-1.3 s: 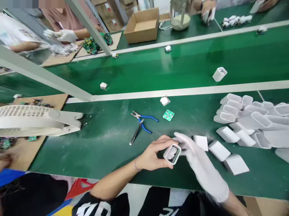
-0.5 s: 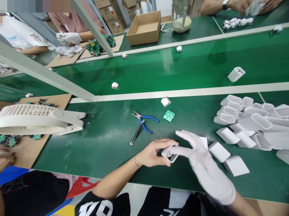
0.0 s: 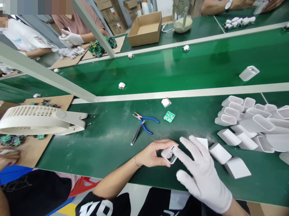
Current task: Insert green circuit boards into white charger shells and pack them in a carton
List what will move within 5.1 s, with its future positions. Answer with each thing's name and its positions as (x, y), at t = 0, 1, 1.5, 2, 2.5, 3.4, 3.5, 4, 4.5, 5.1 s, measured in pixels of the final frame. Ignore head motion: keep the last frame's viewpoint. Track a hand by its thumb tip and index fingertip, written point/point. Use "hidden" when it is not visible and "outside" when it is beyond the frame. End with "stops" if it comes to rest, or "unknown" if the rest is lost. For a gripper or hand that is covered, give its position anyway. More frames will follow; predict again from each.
white charger shell: (170, 154) (152, 119) (173, 70) (204, 73) stops
white charger shell: (203, 143) (203, 143) (203, 143) (203, 143) (203, 143) (207, 148) (203, 151) (217, 163) (208, 168) (208, 171)
green circuit board with white padding: (122, 86) (122, 86) (140, 84) (149, 83) (224, 164) (273, 174) (272, 174) (255, 180) (258, 190) (233, 184)
left hand: (173, 172)/(180, 150) (141, 113)/(149, 109) (160, 80)/(159, 74) (153, 83)/(143, 69) (205, 161)/(217, 126) (200, 157)/(210, 147) (195, 150)/(207, 149) (214, 175)/(225, 154) (206, 151)/(207, 161) (208, 155)/(206, 163)
right hand: (178, 171)/(173, 150) (199, 173)/(193, 161) (201, 172)/(189, 168) (199, 165)/(188, 163) (207, 162)/(208, 144) (262, 165)/(251, 153) (264, 165)/(251, 152) (228, 175)/(237, 158) (227, 187)/(238, 172) (215, 184)/(213, 176)

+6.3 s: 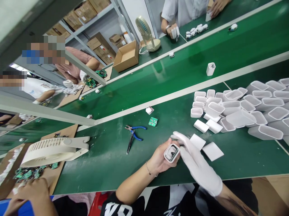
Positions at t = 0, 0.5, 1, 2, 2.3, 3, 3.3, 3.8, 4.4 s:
white charger shell: (172, 154) (168, 148) (169, 148) (172, 149) (170, 151) (162, 132) (161, 131) (141, 100) (141, 93)
white charger shell: (213, 151) (213, 151) (213, 151) (213, 151) (213, 151) (212, 151) (212, 151) (212, 151) (197, 163)
left hand: (171, 137)/(175, 151) (169, 136)/(170, 147) (171, 136)/(172, 149) (174, 137)/(176, 152) unknown
right hand: (179, 151)/(176, 134) (171, 170)/(166, 151) (166, 174)/(165, 149) (194, 150)/(195, 134) (171, 152)/(168, 149) (200, 151)/(190, 140) (199, 151)/(190, 141) (213, 152)/(217, 138) (194, 162)/(192, 151)

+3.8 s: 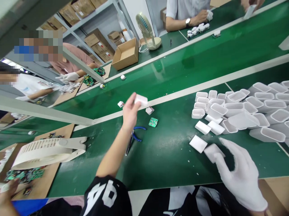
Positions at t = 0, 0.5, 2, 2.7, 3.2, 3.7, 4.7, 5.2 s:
white charger shell: (141, 100) (255, 53) stops
white charger shell: (214, 153) (198, 166) (143, 142) (145, 144) (145, 147) (141, 151) (131, 151) (132, 151)
green circuit board with white padding: (121, 104) (121, 104) (140, 136) (118, 148) (119, 150) (109, 153) (103, 151) (110, 152)
left hand: (141, 100)/(139, 95) (151, 127)/(158, 113) (147, 146)/(148, 136) (148, 148)/(151, 136) (149, 149)/(153, 138) (151, 152)/(154, 142) (144, 161)/(153, 145) (146, 161)/(153, 145)
right hand: (215, 154)/(219, 140) (197, 166)/(195, 154) (160, 131)/(165, 127) (158, 145)/(153, 140) (155, 152)/(152, 144) (149, 150)/(144, 136) (141, 155)/(137, 153) (142, 167)/(144, 151)

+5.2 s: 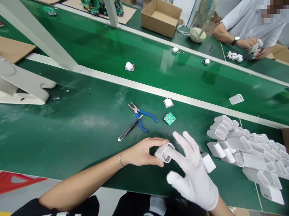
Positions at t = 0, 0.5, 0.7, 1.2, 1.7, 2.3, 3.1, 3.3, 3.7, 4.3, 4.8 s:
white charger shell: (165, 153) (167, 158) (165, 160) (166, 158) (152, 107) (180, 100) (221, 89) stops
white charger shell: (208, 163) (208, 163) (208, 163) (208, 163) (208, 163) (208, 163) (208, 163) (208, 163) (208, 163) (219, 175) (232, 191)
green circuit board with white padding: (130, 67) (130, 67) (130, 67) (130, 67) (130, 67) (130, 67) (239, 155) (262, 165) outside outside outside
left hand: (167, 169)/(174, 149) (167, 175)/(176, 152) (167, 175)/(177, 153) (166, 169)/(169, 147) (142, 97)/(153, 99) (160, 77)/(161, 63) (243, 138)/(210, 142) (263, 154)/(221, 161) (221, 176)/(223, 159) (220, 189)/(226, 170) (233, 203)/(241, 182)
right hand: (164, 176)/(163, 153) (194, 183)/(177, 151) (173, 204)/(166, 156) (197, 159)/(191, 141) (189, 160)/(179, 149) (170, 156)/(167, 155) (220, 151)/(230, 142) (234, 158)/(237, 157) (287, 183)/(270, 165) (265, 190)/(251, 172) (229, 204)/(253, 197)

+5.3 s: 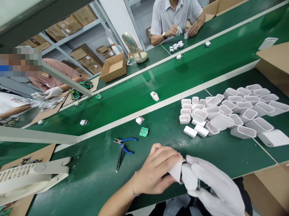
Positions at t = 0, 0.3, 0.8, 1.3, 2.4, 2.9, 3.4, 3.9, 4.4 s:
white charger shell: (177, 170) (178, 171) (175, 168) (174, 168) (176, 161) (177, 163) (170, 160) (142, 103) (145, 98)
green circuit board with white padding: (189, 176) (189, 176) (187, 171) (182, 174) (178, 161) (179, 162) (174, 159) (148, 102) hidden
green circuit board with white padding: (84, 122) (84, 122) (84, 122) (84, 122) (84, 122) (84, 122) (84, 122) (84, 122) (122, 135)
left hand: (180, 180)/(184, 159) (179, 179)/(184, 159) (178, 180)/(184, 157) (178, 180)/(185, 157) (181, 177)/(182, 152) (182, 179)/(185, 154) (171, 175)/(177, 151) (145, 108)/(141, 101) (131, 100)/(132, 94)
right hand: (197, 182)/(194, 168) (196, 180)/(191, 164) (191, 176)/(190, 159) (188, 181)/(186, 159) (177, 157)/(171, 143) (173, 157)/(168, 146) (182, 166)/(171, 150) (167, 150)/(159, 134) (160, 153)/(154, 142)

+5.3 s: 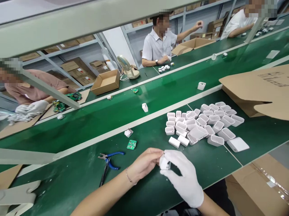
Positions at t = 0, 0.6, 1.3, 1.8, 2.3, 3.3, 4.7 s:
white charger shell: (170, 130) (165, 134) (162, 176) (160, 179) (161, 182) (161, 177) (157, 173)
green circuit board with white padding: (164, 163) (193, 152) (160, 169) (158, 173) (159, 177) (155, 172) (148, 170)
left hand: (165, 151)/(164, 159) (163, 136)/(164, 137) (163, 182)/(164, 166) (164, 186)/(163, 174) (168, 188)/(166, 173) (168, 185)/(163, 165) (165, 179)/(158, 162)
right hand: (163, 168)/(161, 160) (195, 149)/(192, 142) (171, 179)/(171, 164) (169, 185)/(166, 170) (171, 188)/(163, 174) (163, 167)/(160, 154) (163, 159)/(157, 149)

